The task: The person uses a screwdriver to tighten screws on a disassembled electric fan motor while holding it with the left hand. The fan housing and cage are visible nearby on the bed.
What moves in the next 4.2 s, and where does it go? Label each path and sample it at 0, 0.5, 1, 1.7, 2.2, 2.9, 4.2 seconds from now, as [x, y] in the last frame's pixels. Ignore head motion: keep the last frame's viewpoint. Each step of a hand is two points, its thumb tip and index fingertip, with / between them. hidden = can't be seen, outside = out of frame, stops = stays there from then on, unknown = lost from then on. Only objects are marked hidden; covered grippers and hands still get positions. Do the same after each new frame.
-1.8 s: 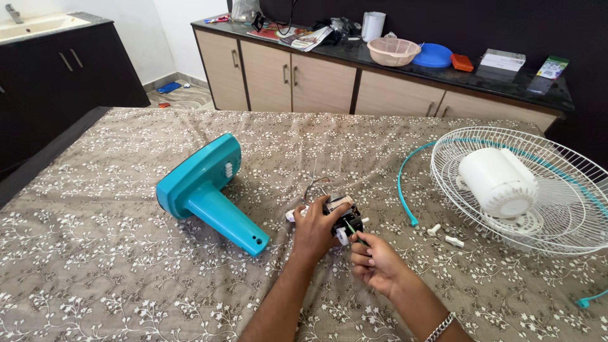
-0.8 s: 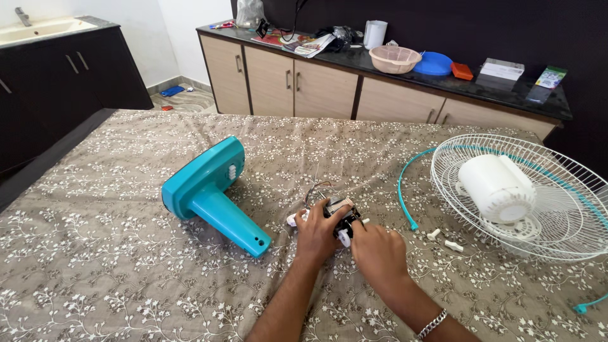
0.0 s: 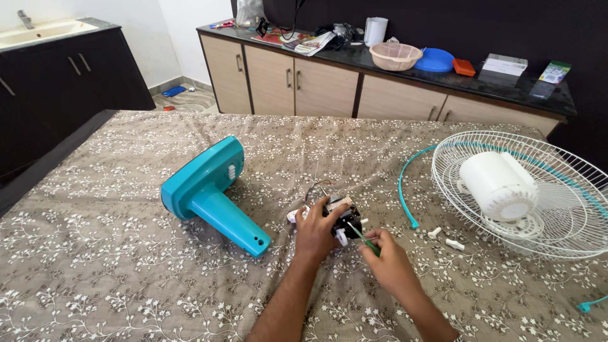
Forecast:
green-handled screwdriver: [368, 243] [368, 239] [363, 243] [361, 241] [358, 240] [353, 227] [350, 223]
right hand: [360, 245]/[367, 238] [364, 246]/[368, 234] [355, 246]/[361, 236] [354, 243]/[359, 233] [350, 240]/[354, 231] [352, 239]/[356, 230] [350, 239]/[348, 232]

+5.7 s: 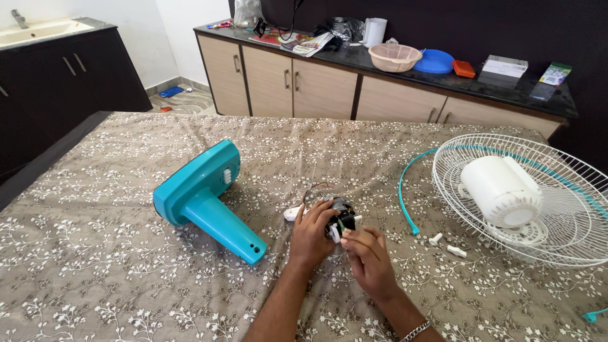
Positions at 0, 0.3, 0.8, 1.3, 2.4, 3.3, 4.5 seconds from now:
green-handled screwdriver: [342, 228] [344, 236] [343, 229] [344, 228] [346, 232] [343, 229] [343, 241]
right hand: [346, 249]/[344, 242] [344, 251]/[340, 246] [345, 250]/[343, 242] [352, 248]/[347, 241] [345, 249]/[341, 242] [345, 252]/[342, 247] [338, 258]/[333, 254]

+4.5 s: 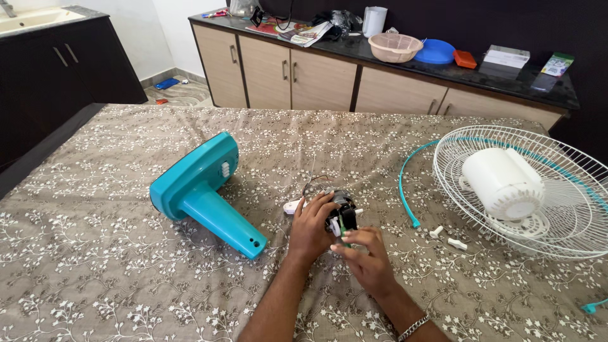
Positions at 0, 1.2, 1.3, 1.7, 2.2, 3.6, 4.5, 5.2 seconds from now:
green-handled screwdriver: [344, 235] hidden hidden hidden [365, 214] [344, 219] [455, 222] [413, 217]
left hand: [339, 234]/[336, 206] [336, 225]/[337, 203] [336, 224]/[338, 203] [338, 227]/[338, 204] [335, 229]/[334, 207] [345, 234]/[340, 201] [345, 234]/[350, 212] [342, 234]/[345, 206]
right hand: [339, 251]/[335, 247] [337, 235]/[336, 232] [343, 238]/[342, 236] [350, 239]/[350, 236] [350, 218]/[357, 216] [349, 228]/[348, 210] [441, 231]/[445, 230] [390, 237]/[400, 201]

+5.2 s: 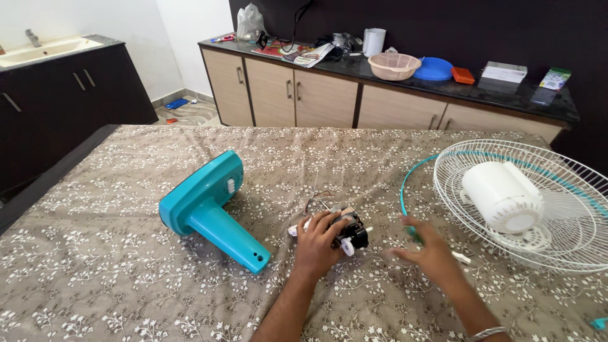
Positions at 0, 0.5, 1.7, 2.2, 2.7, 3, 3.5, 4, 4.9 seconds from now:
green-handled screwdriver: [413, 232] [370, 236] hidden [386, 223] [380, 224] [380, 226] [387, 227] [381, 231] [397, 237]
black fan motor with white plastic fittings: [346, 231] [343, 227] [356, 215] [352, 224] [347, 235] [347, 235] [346, 235] stops
left hand: [343, 249]/[345, 221] [342, 244]/[335, 217] [343, 224]/[305, 200] [335, 225]/[329, 212] [341, 262]/[323, 215] [352, 255]/[322, 206] [345, 263]/[336, 207] [335, 258]/[329, 217] [329, 243]/[328, 216]
right hand: [391, 252]/[399, 216] [353, 236]/[363, 220] [390, 218]/[380, 220] [380, 224]/[375, 221] [378, 229]/[371, 227] [380, 234]/[371, 236] [377, 231]/[376, 227] [360, 249]/[375, 221] [390, 237]/[391, 232]

